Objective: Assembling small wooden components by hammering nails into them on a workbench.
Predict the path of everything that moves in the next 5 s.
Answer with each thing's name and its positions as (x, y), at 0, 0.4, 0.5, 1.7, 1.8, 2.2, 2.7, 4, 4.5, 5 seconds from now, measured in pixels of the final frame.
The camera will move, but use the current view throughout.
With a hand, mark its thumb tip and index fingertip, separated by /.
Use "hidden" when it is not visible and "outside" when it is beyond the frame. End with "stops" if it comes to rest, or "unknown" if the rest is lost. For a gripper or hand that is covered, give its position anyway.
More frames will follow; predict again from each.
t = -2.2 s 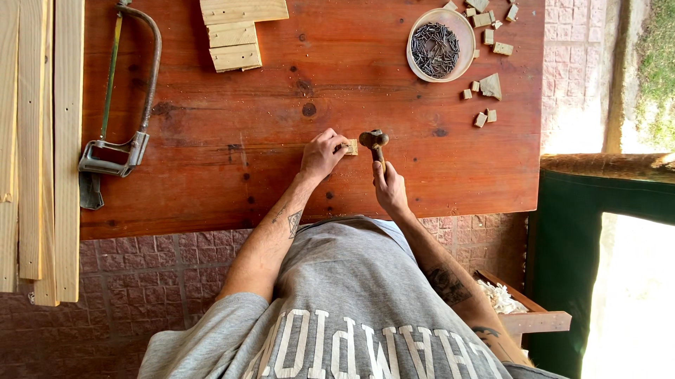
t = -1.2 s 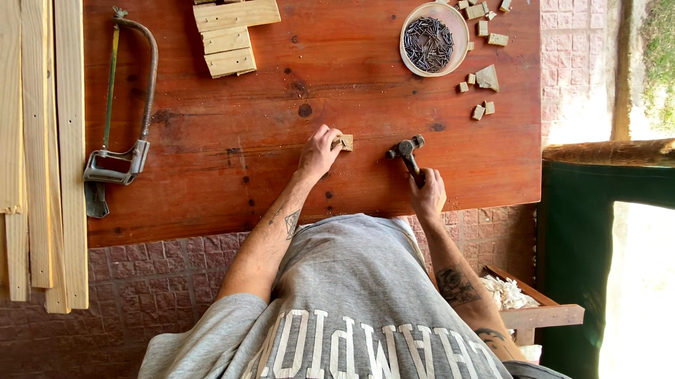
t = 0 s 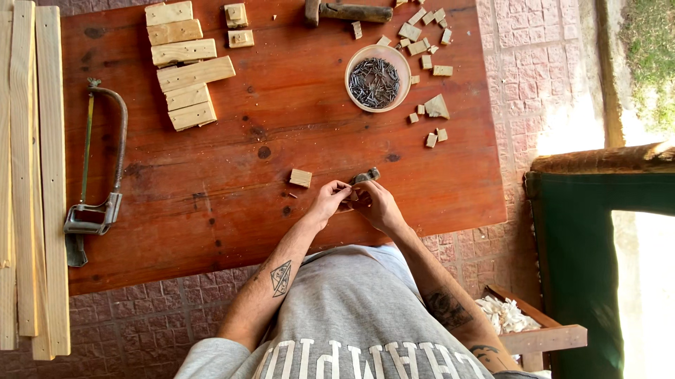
small thin wood scrap: (353, 195) (374, 182) (376, 176) hidden hidden hidden hidden hidden hidden hidden
small rectangular wood offcut: (418, 47) (418, 47) (418, 47) (409, 51) (410, 58) (424, 56) (425, 58) (422, 73) stops
left hand: (352, 188)/(352, 187) (367, 176)/(368, 164) (368, 172)/(367, 160) (290, 194)/(287, 191) stops
right hand: (350, 205)/(353, 186) (374, 189)/(369, 174) (378, 181)/(373, 168) (415, 60)/(411, 43) (414, 62)/(413, 48) (432, 52)/(424, 49) (434, 53)/(431, 47) (443, 91)/(436, 98) (440, 87)/(435, 89) (443, 77)/(441, 62)

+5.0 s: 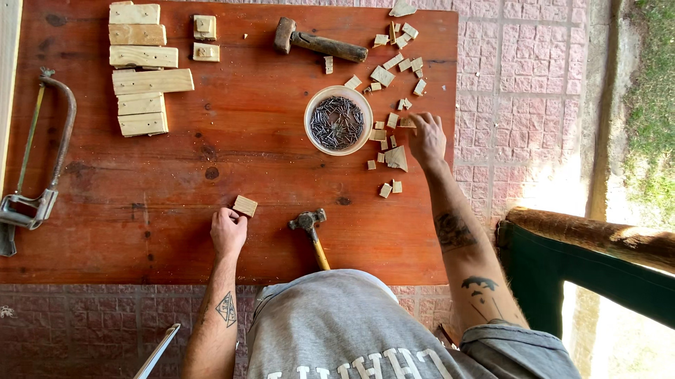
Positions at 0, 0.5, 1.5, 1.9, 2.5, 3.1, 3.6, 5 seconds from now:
thick rectangular wooden block: (245, 205) (245, 205) (240, 205) (240, 216) (234, 220) (234, 219) (239, 217) (246, 218)
flat oblong wooden piece: (407, 122) (330, 177) (234, 209) (233, 218) (228, 219) (229, 220) (234, 216) (239, 218)
left hand: (239, 220)/(235, 218) (239, 218)/(234, 217) (214, 233)/(218, 226) (212, 221)/(211, 218) (225, 216)/(224, 214) (219, 213)/(218, 210) (218, 223)/(218, 220) (234, 219)/(236, 218)
right hand: (411, 129)/(411, 114) (335, 186)/(334, 181) (241, 215)/(239, 204) (241, 224)/(239, 213) (242, 223)/(240, 213) (239, 226)/(246, 217) (240, 226)/(245, 216) (246, 226)/(247, 214)

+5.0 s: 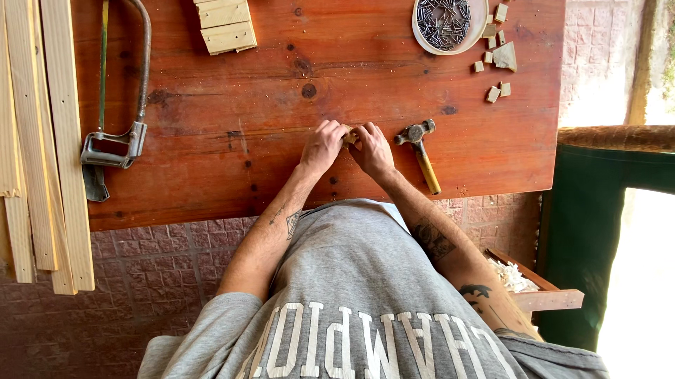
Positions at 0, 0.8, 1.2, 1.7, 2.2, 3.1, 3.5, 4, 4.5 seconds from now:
ball-peen hammer with yellow handle: (422, 153) (422, 153) (422, 153) (422, 153) (422, 153) (422, 153) (425, 151) (408, 139) (365, 144)
right hand: (350, 146)/(352, 133) (349, 146)/(353, 132) (349, 145)/(352, 133) (349, 145)/(353, 135) (350, 142)/(352, 132) (353, 140)/(355, 129) (415, 156)/(435, 151) (400, 147)/(409, 157) (364, 152)/(376, 165)

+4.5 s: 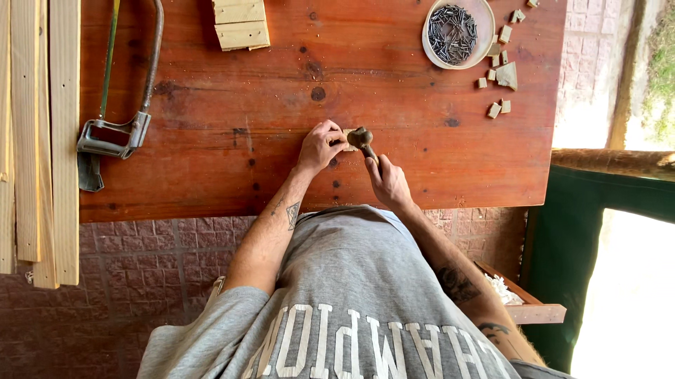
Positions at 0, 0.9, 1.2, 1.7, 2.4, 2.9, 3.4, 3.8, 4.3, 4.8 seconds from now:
ball-peen hammer with yellow handle: (369, 153) (375, 151) (369, 149) (365, 152) (365, 151) (377, 148) (390, 153) (377, 149) (371, 149) (398, 150)
left hand: (348, 145)/(346, 142) (350, 145)/(344, 141) (350, 144)/(344, 139) (350, 144)/(344, 137) (350, 145)/(343, 137) (350, 146)/(343, 139) (350, 144)/(347, 134) (352, 150)/(349, 127) stops
right hand: (368, 160)/(378, 173) (373, 157)/(380, 171) (367, 155)/(377, 169) (365, 157)/(374, 168) (363, 157)/(376, 169) (372, 157)/(384, 171) (388, 159)/(393, 177) (375, 155)/(384, 171) (368, 156)/(378, 166) (392, 155)/(403, 167)

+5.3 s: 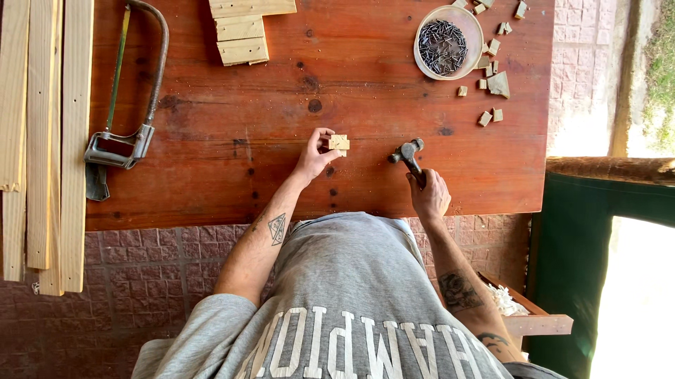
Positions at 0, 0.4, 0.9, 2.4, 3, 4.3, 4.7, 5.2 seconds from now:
ball-peen hammer with yellow handle: (415, 168) (411, 171) (501, 167) stops
thick rectangular wooden block: (339, 144) (339, 147) (358, 154) outside stops
flat oblong wooden piece: (340, 143) (341, 144) (359, 152) outside outside stops
left hand: (340, 152)/(332, 133) (335, 146)/(339, 133) (353, 154)/(353, 145) (307, 121)/(297, 101) (307, 119)/(300, 98) (402, 179)/(398, 153) stops
right hand: (406, 174)/(421, 176) (404, 178)/(418, 171) (370, 162)/(370, 151) (334, 12)/outside (419, 122)/(417, 116) (482, 159)/(484, 152) (470, 115)/(470, 104) (484, 66)/(486, 53)

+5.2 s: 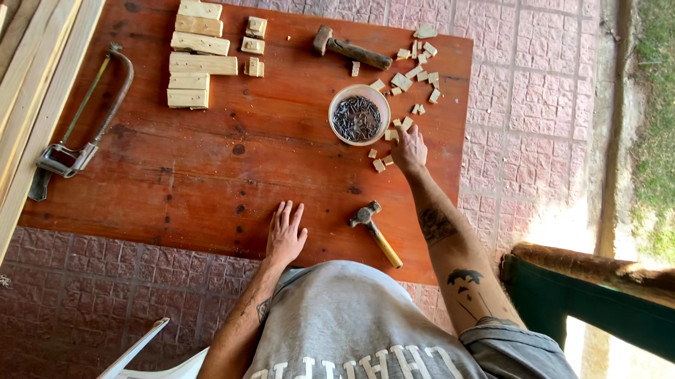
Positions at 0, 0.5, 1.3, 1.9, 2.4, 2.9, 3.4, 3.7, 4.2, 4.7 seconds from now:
small pale wood chip: hidden (399, 151) (355, 197) (333, 206) (359, 215) (404, 137) (397, 129) stops
left hand: (305, 231)/(303, 206) (304, 232)/(302, 206) (344, 195)/(348, 195) (337, 204)/(336, 199) (350, 220)/(352, 208) (320, 231)/(315, 198) (365, 191)/(359, 186) (346, 207)/(356, 188) (364, 228)/(364, 211) (335, 189)/(360, 198)
right hand: (392, 141)/(396, 131) (394, 152)/(400, 147) (356, 203)/(357, 201) (362, 201)/(362, 197) (363, 209)/(366, 207) (400, 139)/(406, 133) (330, 229)/(323, 203) (364, 209)/(359, 180) (367, 190)/(345, 178) (289, 262)/(257, 236)

